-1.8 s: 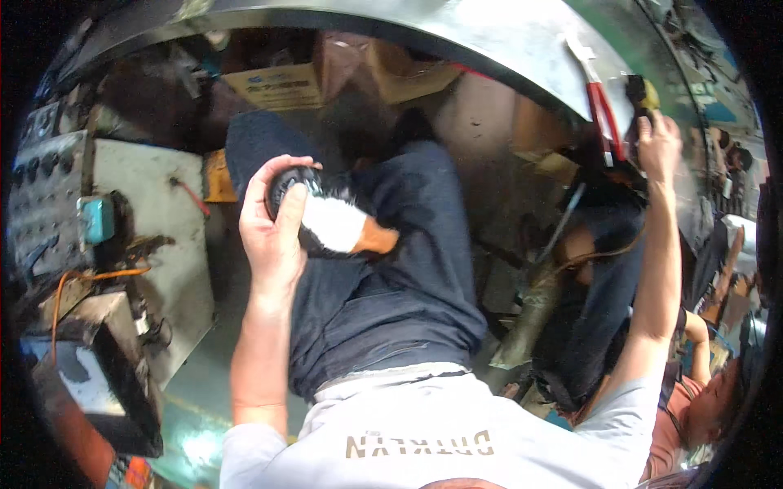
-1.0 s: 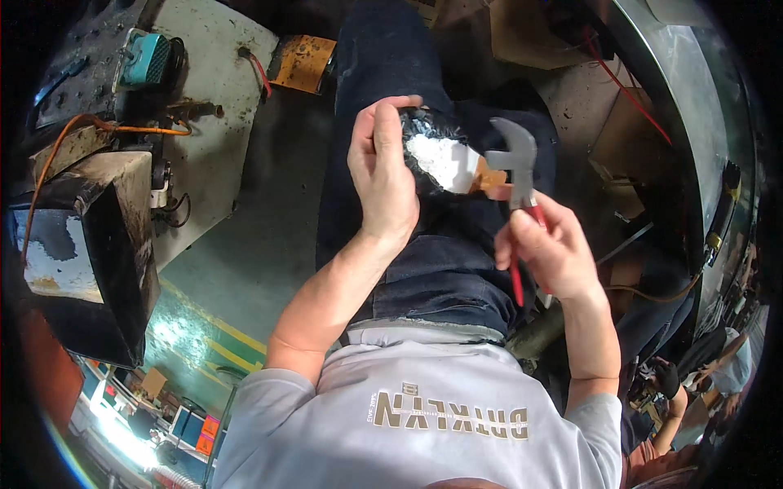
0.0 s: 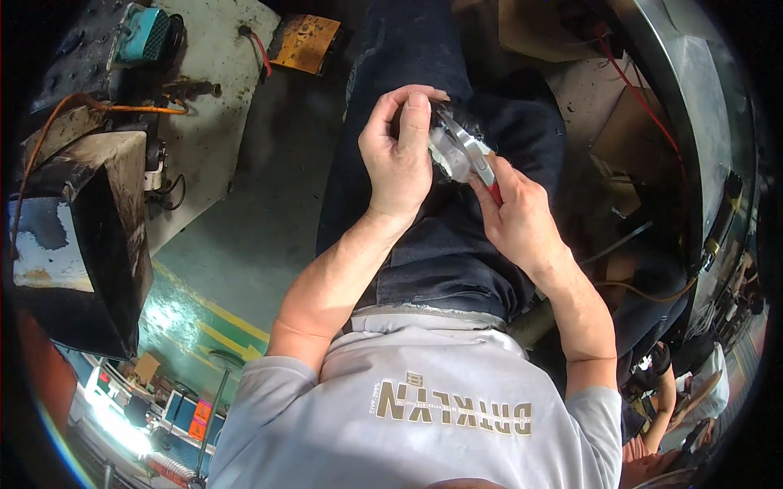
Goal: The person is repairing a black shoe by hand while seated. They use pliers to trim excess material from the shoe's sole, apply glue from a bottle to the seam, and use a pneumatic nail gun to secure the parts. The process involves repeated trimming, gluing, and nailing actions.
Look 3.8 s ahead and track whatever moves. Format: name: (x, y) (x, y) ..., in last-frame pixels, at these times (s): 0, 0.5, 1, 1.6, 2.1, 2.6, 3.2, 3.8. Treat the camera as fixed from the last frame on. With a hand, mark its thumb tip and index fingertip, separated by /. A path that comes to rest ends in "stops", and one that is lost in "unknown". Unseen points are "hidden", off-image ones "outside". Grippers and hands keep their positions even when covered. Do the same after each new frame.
black leather shoe: (450, 143) (464, 152) (463, 151) (464, 153) (467, 162) (458, 158) (462, 176) (467, 181)
red-handled pliers: (481, 166) (460, 181) (469, 185) (464, 183) (454, 191) (704, 201) (718, 177) (718, 177)
yellow pneumatic nail gun: (728, 208) (728, 208) (728, 208) (728, 208) (728, 208) (728, 208) (732, 201) (647, 267)
left hand: (419, 95)/(435, 95) (414, 104)/(434, 105) (428, 107)/(441, 102) (430, 111)/(441, 104) (436, 113)/(443, 99) (435, 134)/(439, 111) (460, 197)/(458, 154) (469, 200)/(475, 157)
right hand: (475, 185)/(482, 165) (474, 212)/(480, 194) (460, 213)/(453, 195) (449, 204)/(459, 198) (467, 222)/(469, 210) (699, 189)/(692, 187) (723, 211)/(733, 218) (601, 310)/(605, 247)

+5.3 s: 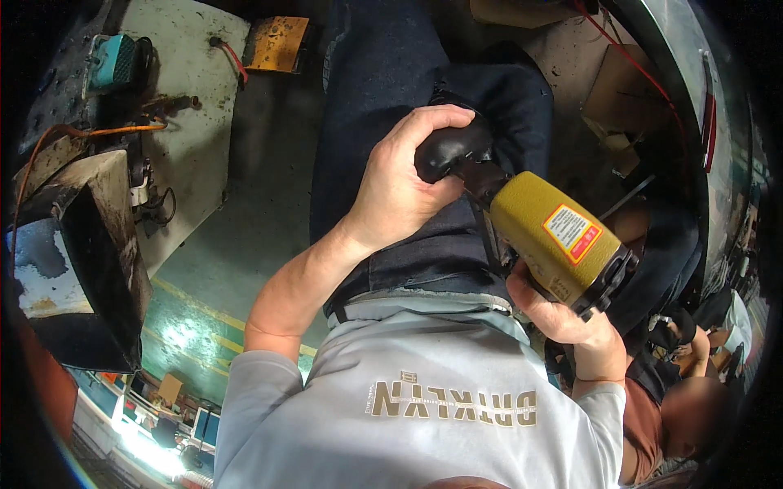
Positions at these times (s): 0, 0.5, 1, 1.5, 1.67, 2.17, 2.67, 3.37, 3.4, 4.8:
black leather shoe: (453, 149) (432, 136) (431, 143) (434, 160) (461, 159) (459, 144) (511, 123) (528, 127) (529, 126) (449, 114)
yellow pneumatic nail gun: (553, 238) (650, 218) (729, 162) stops
left hand: (469, 177)/(469, 123) (440, 155)/(436, 104) (405, 139)/(400, 87) (408, 127)/(420, 81) (441, 110)/(447, 62) (461, 103)/(458, 63) (469, 53)/(504, 61) (529, 109)/(515, 78) (531, 113)/(516, 79) (406, 13)/(462, 32)
right hand: (513, 292)/(509, 269) (596, 251)/(602, 225) (720, 170)/(727, 166) (643, 123)/(640, 103) (621, 105)/(633, 84) (617, 159)/(647, 140) (562, 109)/(516, 73) (563, 114)/(523, 87) (562, 118)/(524, 89) (422, 231)/(494, 148)

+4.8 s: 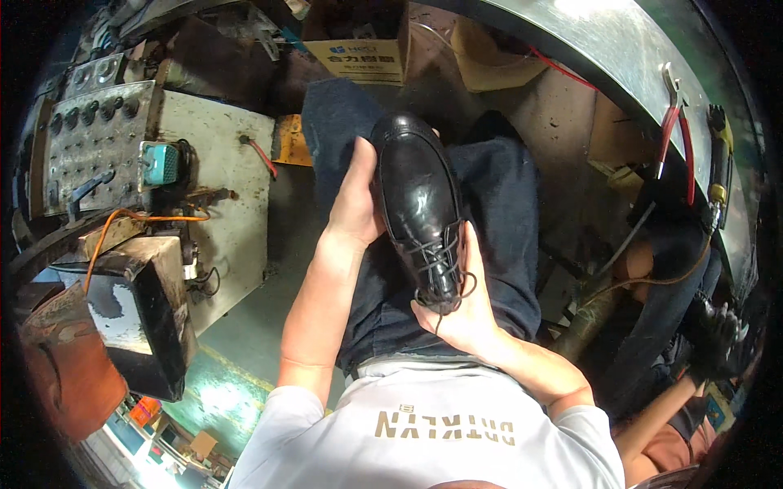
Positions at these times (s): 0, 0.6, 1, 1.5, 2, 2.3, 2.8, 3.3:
black leather shoe: (420, 208) (437, 227) (443, 193) (484, 208) (468, 207) (468, 207) (468, 195) (479, 197)
yellow pneumatic nail gun: (721, 144) (721, 144) (721, 144) (721, 144) (748, 208) (661, 248) (577, 230) (569, 253)
left hand: (365, 135)/(421, 133) (376, 146)/(447, 148) (440, 176)/(447, 140) (491, 190)/(488, 169) (492, 194)/(483, 173) (489, 193)/(479, 165) (493, 205)/(483, 173) (500, 204)/(488, 178)
right hand: (415, 305)/(470, 226) (471, 313)/(433, 257) (472, 239)/(465, 222) (731, 180)/(738, 186) (744, 204)/(737, 204) (606, 274)/(610, 258) (547, 269)/(552, 240) (543, 286)/(551, 246)

